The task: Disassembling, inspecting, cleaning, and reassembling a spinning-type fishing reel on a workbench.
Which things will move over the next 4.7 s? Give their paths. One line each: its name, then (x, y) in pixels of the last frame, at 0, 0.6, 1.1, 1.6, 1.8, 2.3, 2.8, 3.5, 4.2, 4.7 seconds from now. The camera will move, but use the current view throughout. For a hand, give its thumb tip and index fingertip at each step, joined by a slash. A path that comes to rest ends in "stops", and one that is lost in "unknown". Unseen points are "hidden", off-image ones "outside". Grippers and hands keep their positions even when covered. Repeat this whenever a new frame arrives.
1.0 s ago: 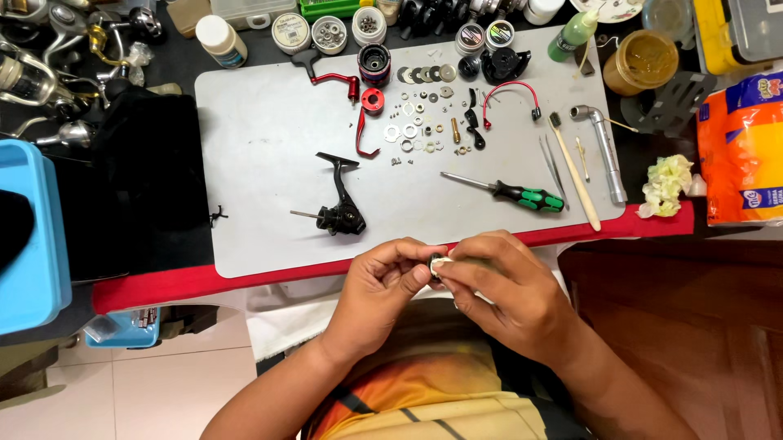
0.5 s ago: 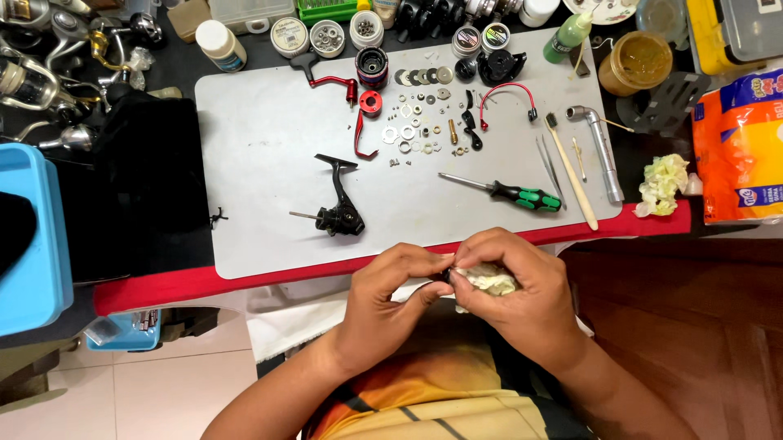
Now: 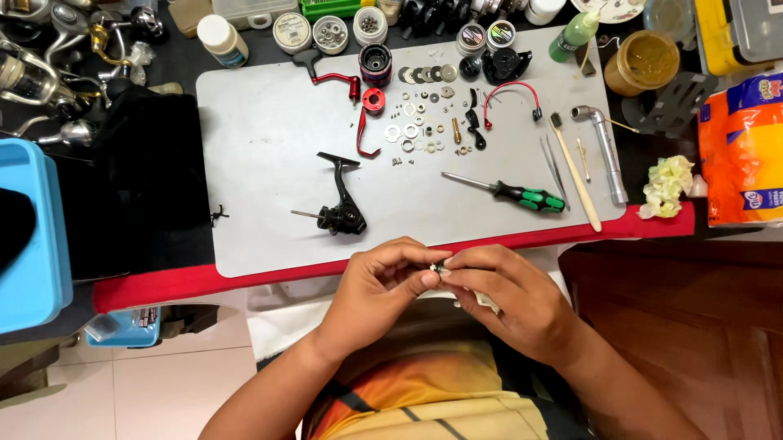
small round black bearing cover: (438, 268) (440, 271) (449, 287) (436, 274) (438, 284) (430, 268) (442, 259) (436, 253) (408, 186) (376, 170)
crumpled stained white tissue: (480, 297) (449, 292) (469, 307) (472, 279) (468, 299) (466, 282) (484, 275) (489, 262) (440, 194) (399, 177)
left hand: (439, 279)/(447, 257) (443, 280)/(446, 260) (429, 298)/(454, 270) (435, 284)/(444, 262) (430, 287)/(446, 267) (436, 287)/(435, 246) (444, 280)/(431, 220) (429, 252)/(428, 263) (337, 246)/(357, 256) (262, 226)/(270, 227)
right hand: (455, 289)/(447, 276) (452, 284)/(443, 275) (455, 289)/(429, 271) (457, 282)/(444, 274) (448, 284)/(435, 275) (454, 263)/(453, 260) (455, 256)/(459, 268) (449, 259)/(451, 234) (409, 200)/(414, 179) (379, 179)/(382, 159)

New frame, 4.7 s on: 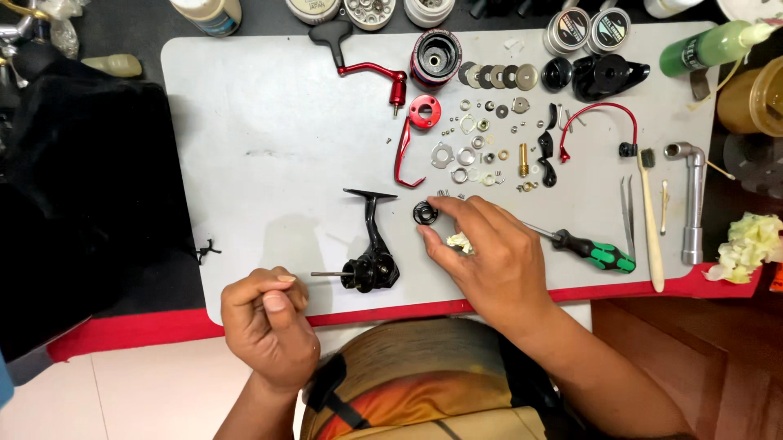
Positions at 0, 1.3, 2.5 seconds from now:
small round black bearing cover: (425, 214) (420, 199) (426, 207)
crumpled stained white tissue: (461, 242) (455, 227) (638, 240)
black fishing reel body with shaft: (373, 263) (373, 263) (353, 267)
left hand: (274, 293)/(283, 287) (281, 287)/(292, 281) (350, 282)/(320, 249)
right hand: (426, 225)/(434, 202) (423, 205)/(426, 191) (532, 279)/(529, 269)

